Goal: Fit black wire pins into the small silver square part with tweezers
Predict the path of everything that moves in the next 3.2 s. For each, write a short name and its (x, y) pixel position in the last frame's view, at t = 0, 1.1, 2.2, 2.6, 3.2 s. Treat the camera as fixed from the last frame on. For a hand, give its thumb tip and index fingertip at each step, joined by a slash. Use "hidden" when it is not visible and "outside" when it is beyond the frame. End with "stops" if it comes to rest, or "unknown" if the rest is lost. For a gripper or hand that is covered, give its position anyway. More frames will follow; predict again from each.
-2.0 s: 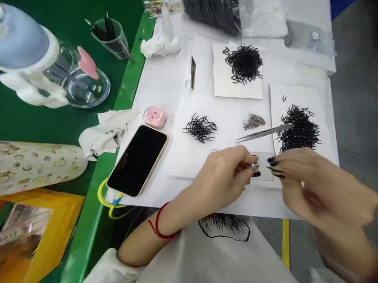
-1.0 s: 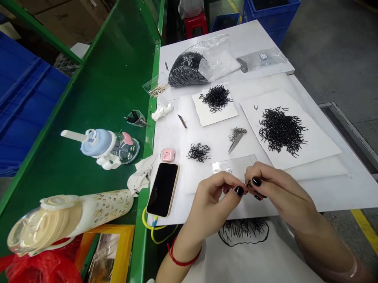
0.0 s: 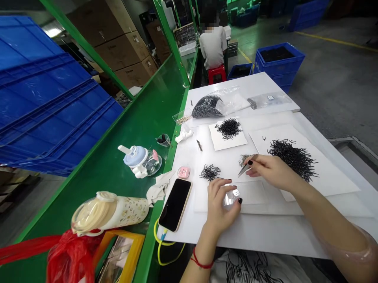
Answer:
long metal tweezers: (245, 167) (262, 156) (256, 158) (256, 158) (264, 167)
left hand: (240, 197)/(236, 185) (239, 193)/(236, 186) (222, 159)/(223, 158) (220, 164)/(223, 164) (225, 173)/(228, 176)
right hand: (244, 165)/(242, 164) (250, 162)/(247, 162) (246, 164)/(244, 162) (247, 164)/(246, 163) (255, 175)/(252, 173)

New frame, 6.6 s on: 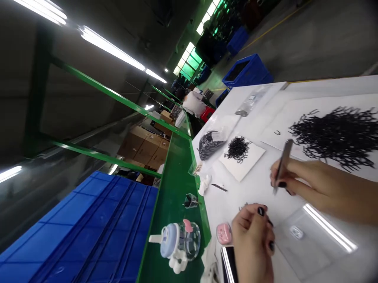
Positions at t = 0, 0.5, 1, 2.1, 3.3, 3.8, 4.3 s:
long metal tweezers: (283, 164) (328, 143) (305, 190) (304, 194) (300, 181) (321, 208) (322, 211)
left hand: (265, 203)/(266, 212) (266, 198)/(267, 203) (276, 215)/(279, 219) (279, 214)/(282, 217) (287, 221)/(289, 228) (283, 219)/(287, 227) (281, 221)/(283, 225)
right hand: (282, 186)/(274, 186) (285, 179)/(289, 175) (286, 207)/(285, 205) (291, 209)/(288, 206) (289, 210)/(286, 206) (295, 216)/(293, 221) unknown

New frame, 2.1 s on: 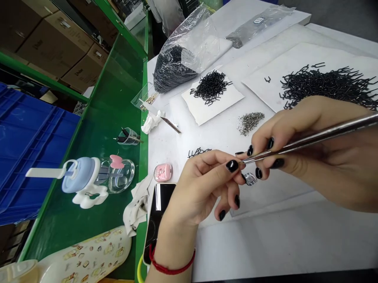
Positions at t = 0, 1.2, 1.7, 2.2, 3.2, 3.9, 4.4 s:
long metal tweezers: (311, 139) (323, 117) (330, 162) (332, 165) (337, 172) hidden hidden
left hand: (245, 164)/(245, 168) (249, 173)/(247, 180) (246, 170)/(245, 179) (244, 172)/(241, 177) (244, 173)/(242, 175) (242, 174)/(240, 175) (237, 175)/(240, 176)
right hand: (265, 160)/(271, 154) (263, 160)/(265, 155) (267, 168)/(264, 174) unknown

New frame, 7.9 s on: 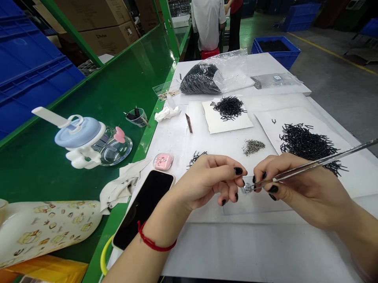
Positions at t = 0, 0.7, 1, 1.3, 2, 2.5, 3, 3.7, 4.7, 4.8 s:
long metal tweezers: (314, 164) (319, 184) (319, 194) (307, 232) (315, 205) (312, 214) (306, 221) (311, 209) (310, 196) (310, 195)
left hand: (243, 175)/(244, 176) (248, 178)/(250, 180) (245, 180)/(251, 183) (239, 181)/(247, 182) (241, 182)/(250, 180) (240, 183)/(244, 182) (237, 186)/(243, 184) (240, 187)/(244, 185) (240, 184)/(243, 184) (240, 182)/(243, 184)
right hand: (268, 184)/(267, 185) (273, 182)/(274, 184) (272, 184)/(270, 189) (271, 202)/(262, 207) (272, 185)/(264, 190) (268, 188)/(258, 193) (268, 197)/(257, 195) (266, 189)/(259, 194) (273, 185)/(269, 190) (272, 185)/(269, 189)

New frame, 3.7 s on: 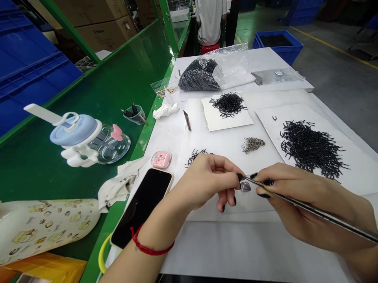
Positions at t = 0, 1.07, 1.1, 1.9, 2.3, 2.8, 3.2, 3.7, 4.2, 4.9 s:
long metal tweezers: (312, 209) (312, 196) (311, 195) (310, 176) (311, 178) (312, 180) (312, 181) (312, 181) (312, 183) (313, 185)
left hand: (239, 185)/(243, 184) (239, 183)/(242, 183) (239, 181)/(242, 182) (238, 177)/(243, 178) (238, 177)/(243, 176) (238, 176)/(243, 177) (238, 176)/(243, 178) (238, 175)/(243, 178) (237, 176)/(243, 176) (244, 176)/(250, 181)
right hand: (266, 188)/(258, 193) (273, 184)/(268, 189) (272, 184)/(269, 188) (267, 189)/(269, 188) (268, 190)/(268, 190) (269, 192)/(272, 193) (270, 191)/(274, 192) (268, 191)/(270, 192) (268, 192)/(269, 193) (268, 185)/(271, 186)

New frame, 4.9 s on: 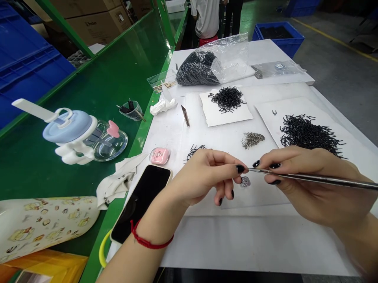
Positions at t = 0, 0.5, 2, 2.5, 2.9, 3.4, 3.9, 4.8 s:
long metal tweezers: (313, 178) (310, 171) (308, 172) (309, 186) (307, 205) (303, 164) (305, 159) (304, 158)
left hand: (243, 171)/(249, 176) (239, 173)/(245, 176) (238, 178)/(245, 182) (238, 178)/(245, 181) (238, 176)/(244, 181) (239, 180)/(244, 183) (236, 174)/(240, 178) (238, 175)/(240, 175)
right hand: (267, 180)/(271, 181) (268, 179)/(272, 181) (267, 177)/(271, 176) (267, 184)/(268, 185) (259, 191)/(265, 187) (266, 174)/(270, 169) (268, 177)/(272, 177) (263, 175)/(263, 176)

